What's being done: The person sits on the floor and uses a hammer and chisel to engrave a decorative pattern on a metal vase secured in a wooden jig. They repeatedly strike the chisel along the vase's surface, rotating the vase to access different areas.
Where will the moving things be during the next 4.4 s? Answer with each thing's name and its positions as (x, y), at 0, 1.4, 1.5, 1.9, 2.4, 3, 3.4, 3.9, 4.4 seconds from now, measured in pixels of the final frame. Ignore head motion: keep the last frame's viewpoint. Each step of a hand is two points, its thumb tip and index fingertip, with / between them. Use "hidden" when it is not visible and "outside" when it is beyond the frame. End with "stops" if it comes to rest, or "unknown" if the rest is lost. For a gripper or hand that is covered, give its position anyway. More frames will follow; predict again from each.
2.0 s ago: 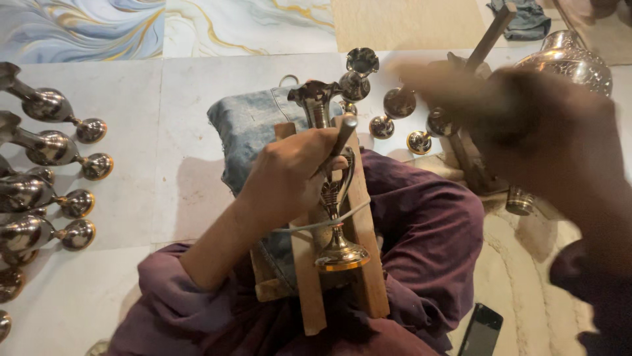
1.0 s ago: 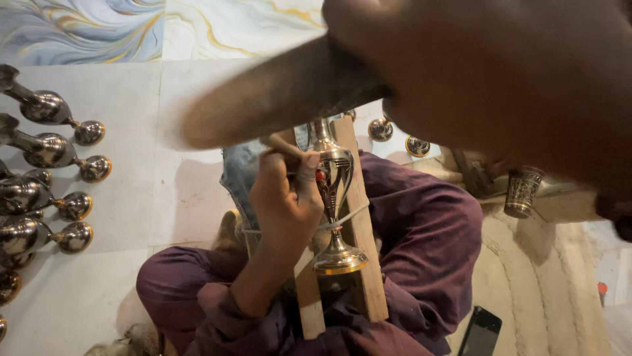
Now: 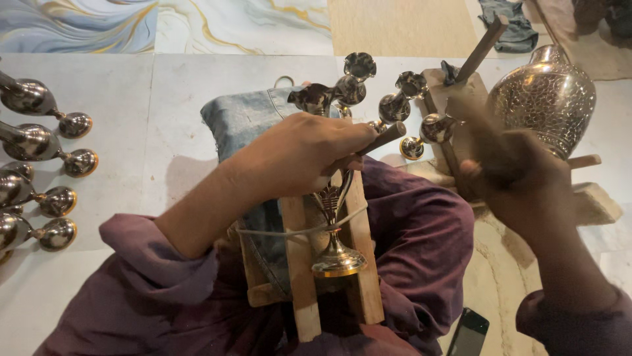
flat wooden mallet: (484, 138) (317, 53) (321, 80) (352, 75) (441, 55) (319, 50) (272, 53) (327, 85) (372, 159)
metal engraving chisel: (373, 143) (284, 151) (283, 151) (300, 138) (317, 126) (287, 139) (281, 142) (291, 142) (255, 95)
left hand: (357, 165)/(354, 150) (307, 158)/(294, 161) (307, 159)/(293, 160) (319, 153)/(305, 152) (327, 149)/(322, 129) (309, 153)/(302, 152) (303, 151)/(293, 148) (303, 152)/(300, 146) (268, 97)/(266, 85)
right hand: (467, 170)/(501, 147) (417, 109)/(412, 85) (415, 119)/(411, 95) (427, 109)/(425, 83) (484, 95)/(495, 64) (355, 187)/(346, 152) (340, 294)/(327, 268) (325, 279)/(306, 247) (372, 242)/(364, 203)

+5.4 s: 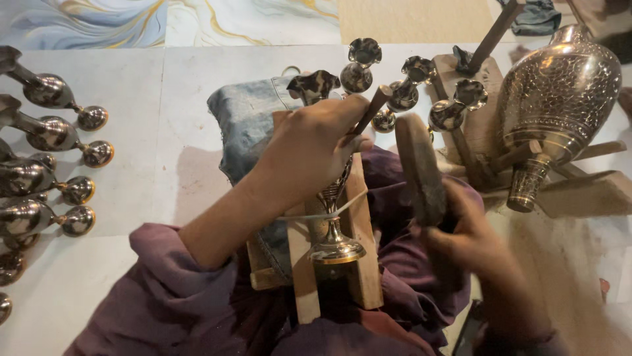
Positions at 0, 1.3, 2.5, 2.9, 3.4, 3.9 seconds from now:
flat wooden mallet: (423, 178) (487, 167) (419, 53) (390, 92) (486, 110) (527, 148)
metal engraving chisel: (365, 117) (396, 122) (327, 124) (322, 145) (376, 127) (373, 121)
left hand: (366, 141)/(361, 120) (363, 144)/(384, 133) (340, 143)/(326, 131) (339, 148)/(325, 139) (362, 149)/(361, 135) (364, 150)/(369, 126)
right hand: (416, 230)/(417, 183) (462, 203)/(502, 157) (480, 98)/(436, 21) (465, 104)/(422, 49) (504, 144)/(502, 91) (481, 185)/(518, 157)

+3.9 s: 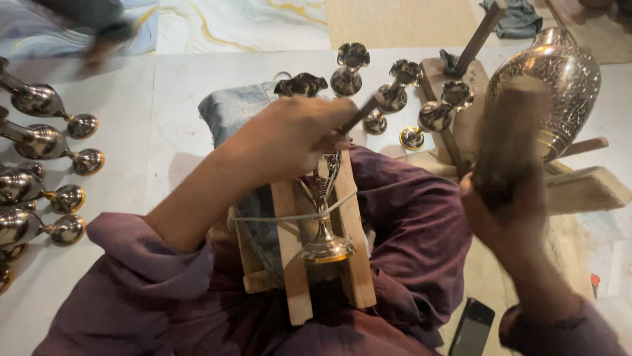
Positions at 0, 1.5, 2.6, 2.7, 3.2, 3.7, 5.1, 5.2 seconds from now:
flat wooden mallet: (509, 143) (289, 76) (504, 172) (453, 179) (429, 189) (438, 96) (375, 63) (406, 100)
metal engraving chisel: (355, 119) (284, 144) (362, 166) (364, 172) (279, 134) (312, 121) (300, 143) (311, 142)
left hand: (348, 147)/(352, 124) (306, 151)/(292, 147) (323, 173)/(357, 163) (324, 175)/(357, 164) (303, 148)/(289, 136) (322, 148)/(314, 115) (313, 160)/(299, 144) (322, 157)/(316, 134)
right hand: (466, 181)/(500, 153) (410, 90)/(328, 35) (455, 183)/(476, 166) (459, 190)/(472, 164) (362, 225)/(368, 208) (467, 133)/(480, 115) (457, 95)/(459, 65) (461, 116)/(474, 90)

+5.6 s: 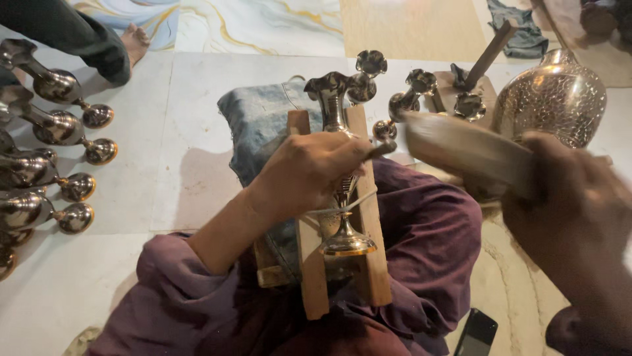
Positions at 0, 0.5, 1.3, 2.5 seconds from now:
flat wooden mallet: (474, 153) (527, 150) (280, 123) (373, 107)
metal engraving chisel: (371, 153) (322, 137) (299, 158) (320, 156)
left hand: (363, 163)/(374, 148) (338, 152)/(332, 140) (320, 162)/(311, 163) (336, 163)/(330, 165)
right hand: (515, 175)/(539, 151) (472, 184)/(513, 167) (380, 105)/(377, 69) (462, 113)/(469, 73)

